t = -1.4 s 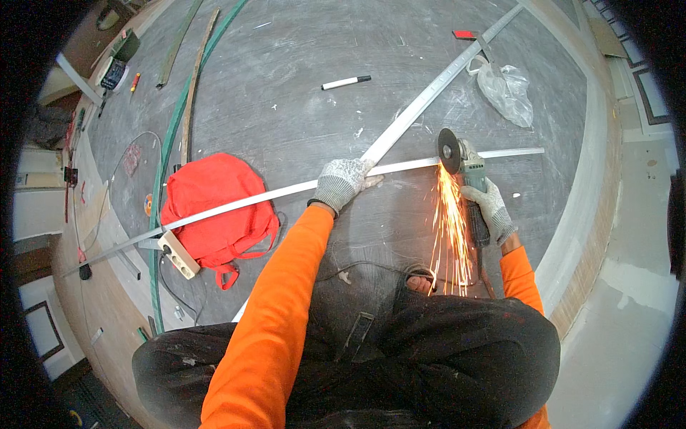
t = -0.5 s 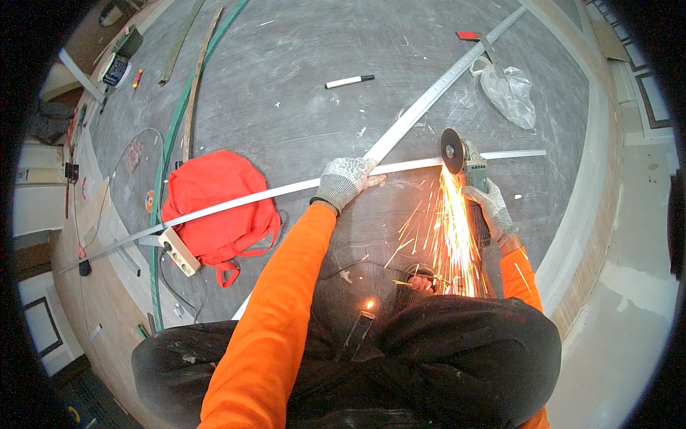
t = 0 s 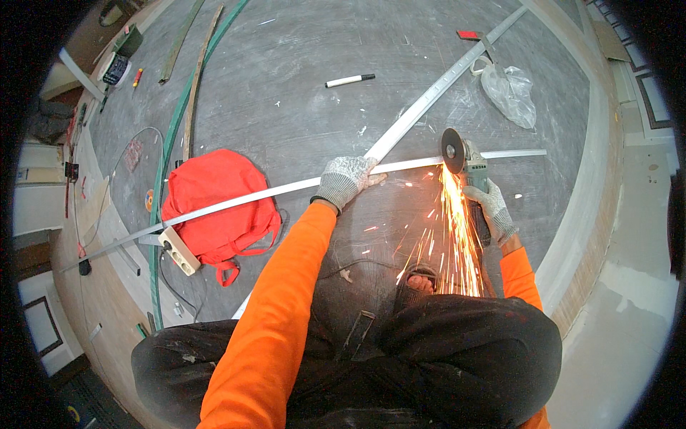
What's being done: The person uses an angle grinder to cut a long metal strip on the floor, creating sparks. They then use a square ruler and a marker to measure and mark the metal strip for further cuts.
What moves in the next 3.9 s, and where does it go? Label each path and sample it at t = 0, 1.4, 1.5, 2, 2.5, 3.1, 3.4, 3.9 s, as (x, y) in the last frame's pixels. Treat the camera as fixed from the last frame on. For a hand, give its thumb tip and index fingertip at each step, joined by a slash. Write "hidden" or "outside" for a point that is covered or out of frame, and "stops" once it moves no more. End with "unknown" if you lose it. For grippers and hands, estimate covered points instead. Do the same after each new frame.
right hand: (466, 189)/(464, 179) (464, 188)/(463, 179) (463, 188)/(463, 180) (465, 186)/(465, 181) (479, 183)/(478, 181) (477, 189)/(476, 187) (478, 190)/(478, 186) (465, 192)/(467, 182)

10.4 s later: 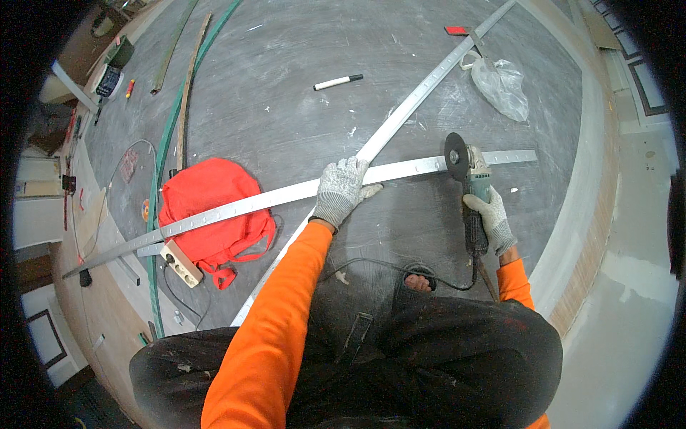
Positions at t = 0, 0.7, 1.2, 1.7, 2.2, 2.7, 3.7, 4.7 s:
angle grinder: (477, 187) (466, 183) stops
right hand: (467, 195)/(468, 187) (454, 193)/(456, 186) (454, 193)/(455, 188) (453, 191)/(455, 185) (453, 192)/(453, 180) stops

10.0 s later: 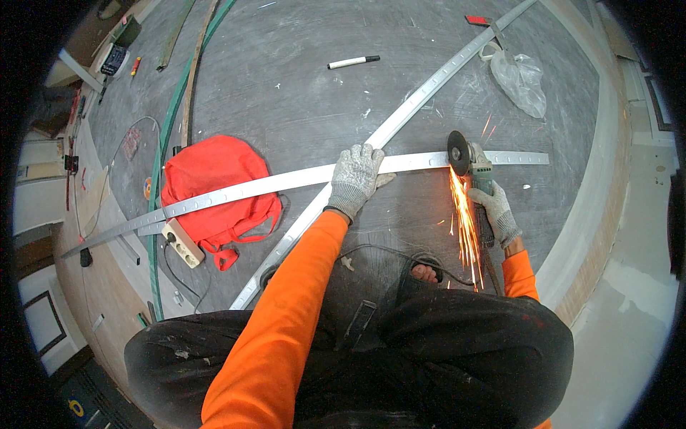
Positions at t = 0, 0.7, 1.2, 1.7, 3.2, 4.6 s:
angle grinder: (480, 182) (480, 182) (481, 183) (480, 181) (495, 174) (520, 192)
long silver metal strip: (292, 179) (292, 179) (292, 179) (292, 179) (291, 176) (263, 184)
left hand: (394, 177)/(376, 156) (393, 177)/(376, 155) (394, 178)/(376, 155) (393, 177)/(376, 156) (407, 175)/(388, 150) (496, 239)/(490, 189)
right hand: (469, 191)/(469, 180) (469, 191)/(469, 180) (469, 192)/(470, 180) (469, 190)/(469, 179) (489, 175)/(486, 173) (506, 190)/(509, 186)

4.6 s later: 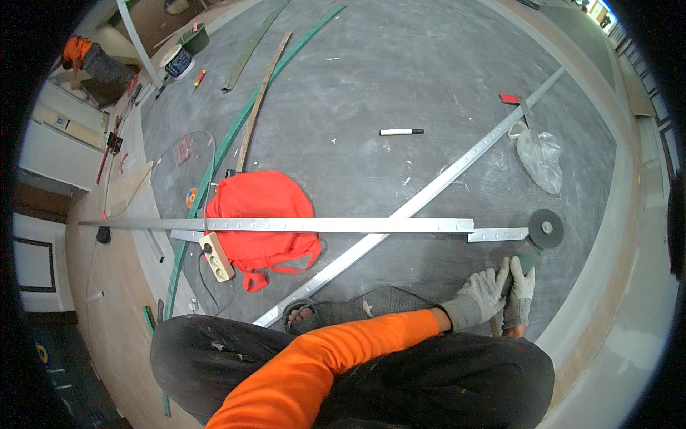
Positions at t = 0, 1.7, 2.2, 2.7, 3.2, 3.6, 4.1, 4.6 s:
angle grinder: (527, 260) (524, 287) (528, 289) (526, 287) (524, 284) stops
long silver metal strip: (305, 224) (321, 223) (293, 225) (294, 227) (280, 228) (303, 227) stops
white marker with black cap: (402, 132) (402, 132) (402, 132) (402, 132) (405, 131) (515, 115) (539, 139) (585, 126)
square ruler with red handle: (525, 106) (525, 106) (525, 106) (525, 106) (525, 106) (525, 106) (526, 111) (566, 87)
left hand: (501, 301)/(501, 257) (410, 232)/(390, 236) (392, 244)/(374, 224) (405, 244)/(396, 220) (384, 214)/(379, 198) (419, 163)/(416, 150) (424, 168)/(420, 153) (420, 164)/(416, 150)
right hand: (515, 258)/(519, 255) (521, 284)/(526, 289) (521, 290)/(533, 297) (424, 152)/(423, 131) (416, 143)/(414, 139) (517, 125)/(520, 122) (539, 141)/(544, 141) (575, 127)/(575, 138)

